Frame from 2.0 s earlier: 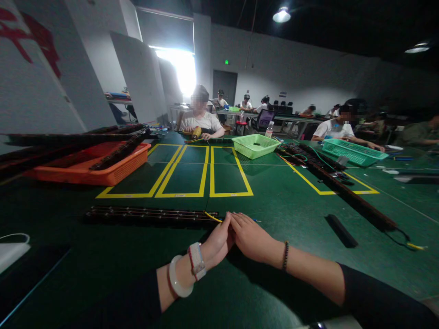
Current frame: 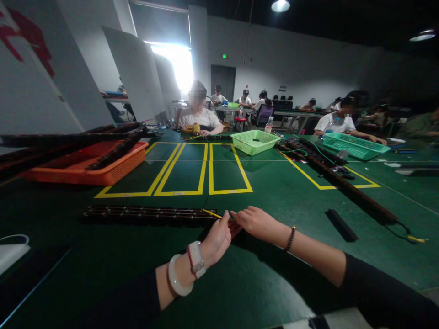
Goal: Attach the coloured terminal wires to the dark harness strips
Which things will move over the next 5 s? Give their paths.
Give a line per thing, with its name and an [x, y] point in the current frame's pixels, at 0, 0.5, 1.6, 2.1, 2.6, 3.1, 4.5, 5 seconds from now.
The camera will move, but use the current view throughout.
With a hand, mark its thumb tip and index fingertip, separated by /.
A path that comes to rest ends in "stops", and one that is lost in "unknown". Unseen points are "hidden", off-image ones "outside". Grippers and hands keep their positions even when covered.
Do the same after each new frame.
left hand: [231, 213]/[235, 216] [232, 212]/[238, 215] [229, 212]/[235, 219] [231, 212]/[241, 217] [231, 209]/[241, 215] [231, 212]/[240, 219] [248, 221]/[252, 243] [248, 224]/[253, 246]
right hand: [241, 221]/[232, 215] [247, 222]/[233, 219] [242, 212]/[237, 209] [247, 225]/[247, 220] [247, 217]/[245, 217] [247, 213]/[248, 216] [246, 226]/[249, 233] [239, 213]/[234, 205]

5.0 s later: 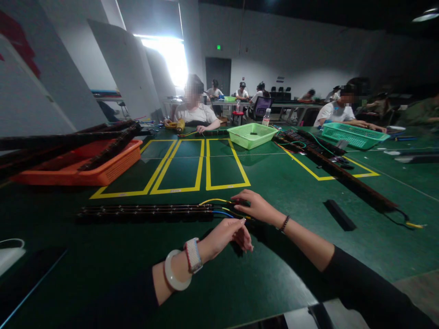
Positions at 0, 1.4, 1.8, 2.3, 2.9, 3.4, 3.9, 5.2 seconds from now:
left hand: [244, 218]/[250, 240] [225, 205]/[229, 207] [226, 205]/[231, 208] [226, 204]/[236, 200] [226, 204]/[238, 204] [226, 202]/[234, 205] [224, 204]/[234, 207] [225, 205]/[230, 209]
right hand: [236, 207]/[231, 200] [227, 214]/[224, 211] [229, 215]/[226, 212] [235, 214]/[233, 222] [234, 216]/[235, 220] [238, 209]/[232, 204] [239, 217]/[229, 209] [240, 205]/[232, 200]

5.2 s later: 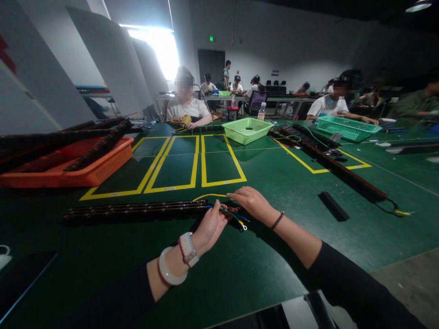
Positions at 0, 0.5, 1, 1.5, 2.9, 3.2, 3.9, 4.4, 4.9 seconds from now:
left hand: [221, 201]/[226, 205] [220, 201]/[226, 205] [221, 199]/[232, 201] [223, 200]/[230, 203] [235, 208]/[241, 218] [237, 209]/[244, 221] [230, 202]/[239, 215] [218, 199]/[225, 199] [218, 200]/[223, 201]
right hand: [235, 201]/[228, 196] [234, 202]/[228, 198] [235, 216]/[234, 211] [238, 195]/[237, 197] [237, 206]/[235, 211] [238, 211]/[238, 216] [220, 205]/[223, 206] [221, 206]/[220, 204] [222, 210]/[221, 205]

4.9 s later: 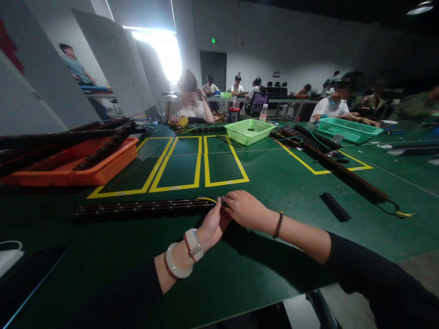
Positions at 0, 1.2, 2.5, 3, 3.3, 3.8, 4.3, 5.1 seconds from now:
left hand: [222, 199]/[227, 201] [222, 198]/[230, 202] [223, 198]/[234, 203] [224, 199]/[232, 204] [224, 199]/[231, 205] [226, 198]/[235, 202] [226, 199]/[233, 206] [225, 198]/[236, 204]
right hand: [226, 209]/[225, 204] [234, 206]/[235, 207] [242, 222]/[232, 220] [235, 194]/[231, 193] [233, 199]/[230, 198] [241, 217]/[237, 211] [244, 201]/[238, 199] [243, 208]/[233, 203]

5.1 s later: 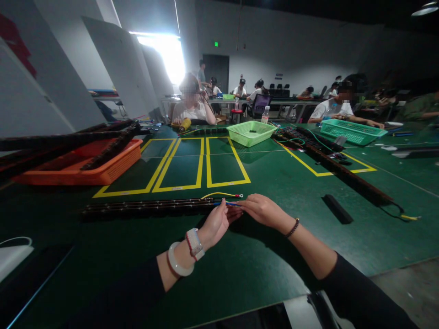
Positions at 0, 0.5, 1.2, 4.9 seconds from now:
dark harness strip with coloured wires: [155, 207] [157, 208] [155, 206] [244, 133]
left hand: [227, 199]/[237, 204] [248, 217]/[247, 238] [254, 230]/[247, 244] outside
right hand: [244, 208]/[234, 204] [239, 212]/[236, 211] [209, 208]/[209, 197] unknown

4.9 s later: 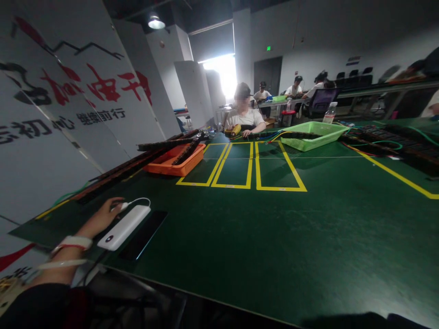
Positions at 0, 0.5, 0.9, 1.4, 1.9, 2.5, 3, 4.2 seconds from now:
white earbud case: [123, 207] [127, 201] [129, 197] [142, 199] [151, 199] [149, 200] [152, 197] [126, 207]
white earbud: hidden hidden [209, 185] [157, 195] [162, 195] hidden hidden [167, 204]

